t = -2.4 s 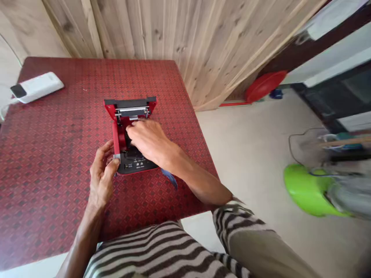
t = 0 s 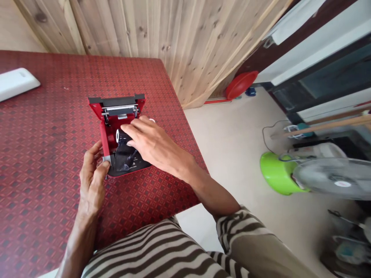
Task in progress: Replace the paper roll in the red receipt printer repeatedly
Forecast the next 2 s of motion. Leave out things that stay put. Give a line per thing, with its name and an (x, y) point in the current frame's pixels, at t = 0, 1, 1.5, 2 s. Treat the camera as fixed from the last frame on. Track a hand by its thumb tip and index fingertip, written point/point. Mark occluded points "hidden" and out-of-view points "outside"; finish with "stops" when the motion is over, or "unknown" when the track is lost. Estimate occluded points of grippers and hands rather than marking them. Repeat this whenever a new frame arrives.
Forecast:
left hand: (106, 160)/(103, 141) (106, 160)/(103, 142) (84, 133)/(85, 123) (98, 118)/(95, 109)
right hand: (128, 138)/(120, 138) (124, 160)/(125, 156) (137, 154)/(131, 158) (137, 154)/(135, 158)

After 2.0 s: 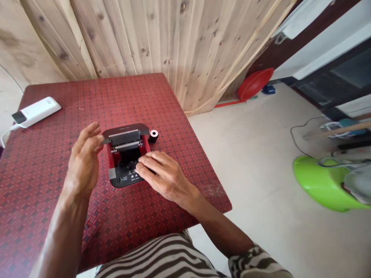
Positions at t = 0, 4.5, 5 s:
black paper roll with white core: (154, 137) (154, 137) (162, 132)
right hand: (138, 167)/(137, 170) (166, 158)/(161, 149) (158, 139)/(157, 133)

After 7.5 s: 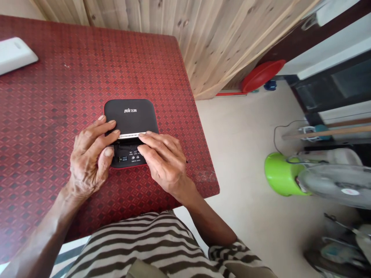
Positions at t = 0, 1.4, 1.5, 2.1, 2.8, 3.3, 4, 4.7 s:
red and black receipt printer: (132, 134) (133, 134) (132, 134) (130, 125) stops
black paper roll with white core: hidden hidden hidden hidden (150, 117) (157, 114) stops
black paper roll with white core: (163, 144) (163, 144) (163, 144) (163, 144) (163, 144) (163, 144) (163, 142) (135, 133)
left hand: (110, 150)/(124, 135) (114, 146)/(108, 125) (113, 147)/(108, 125) (110, 149)/(106, 127) (109, 149)/(106, 127) (109, 149)/(105, 125) (109, 152)/(107, 126) (110, 148)/(108, 128)
right hand: (145, 151)/(134, 154) (166, 161)/(161, 160) (166, 161)/(160, 160) (122, 122)/(122, 127) (147, 123)/(145, 116) (149, 119)/(149, 114) (158, 145)/(153, 138) (142, 140)/(137, 132)

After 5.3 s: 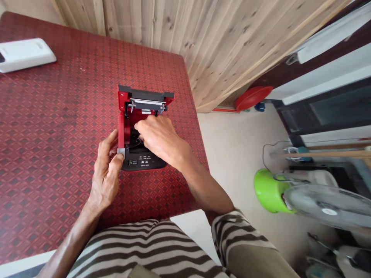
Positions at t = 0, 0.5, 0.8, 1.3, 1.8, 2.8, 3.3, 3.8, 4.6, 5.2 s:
red and black receipt printer: (143, 129) (143, 129) (143, 129) (143, 129) (142, 137) (144, 138) (142, 136) (141, 133) (140, 127) (140, 127)
black paper roll with white core: (142, 137) (136, 136) (138, 135) (138, 135) hidden hidden hidden hidden (130, 133) (184, 146)
left hand: (120, 153)/(119, 131) (120, 151)/(120, 130) (117, 149)/(116, 129) (129, 69)/(129, 65) (136, 123)/(118, 94) (118, 145)/(121, 130) unknown

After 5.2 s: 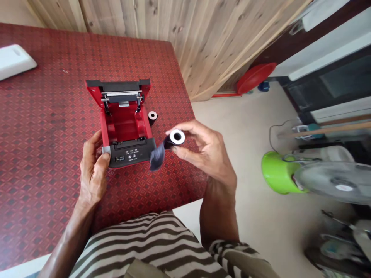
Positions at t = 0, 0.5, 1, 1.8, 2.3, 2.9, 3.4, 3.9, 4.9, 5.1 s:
red and black receipt printer: (125, 125) (125, 125) (125, 125) (125, 125) (125, 125) (125, 125) (125, 125) (126, 132) stops
black paper roll with white core: (152, 118) (152, 118) (153, 117) (128, 126) (125, 135) (126, 132) stops
black paper roll with white core: (175, 139) (159, 150) stops
left hand: (107, 150)/(104, 131) (108, 150)/(105, 130) (108, 151)/(105, 131) (106, 152)/(105, 132) (109, 152)/(105, 132) (107, 153)/(104, 133) (96, 145)/(100, 129) (94, 89)/(100, 85) (103, 142)/(108, 128) (108, 151)/(104, 132)
right hand: (168, 148)/(167, 136) (159, 155)/(153, 141) (148, 124)/(147, 113) (128, 139)/(130, 130) (133, 128)/(128, 131) (123, 153)/(124, 151) (127, 140)/(122, 145) (133, 153)/(124, 154) (151, 157)/(143, 152) (168, 155)/(159, 155)

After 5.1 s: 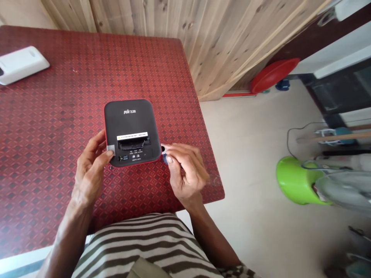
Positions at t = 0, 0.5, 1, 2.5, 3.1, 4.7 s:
red and black receipt printer: (132, 133) (132, 133) (132, 130) (129, 123) (129, 123) hidden
black paper roll with white core: (163, 151) (163, 151) (163, 151) (163, 151) (173, 141) (131, 134)
right hand: (172, 156)/(163, 156) (170, 152)/(162, 153) (166, 144)/(159, 143) (163, 127)/(164, 116) (167, 149)/(163, 135) (139, 148)/(140, 153)

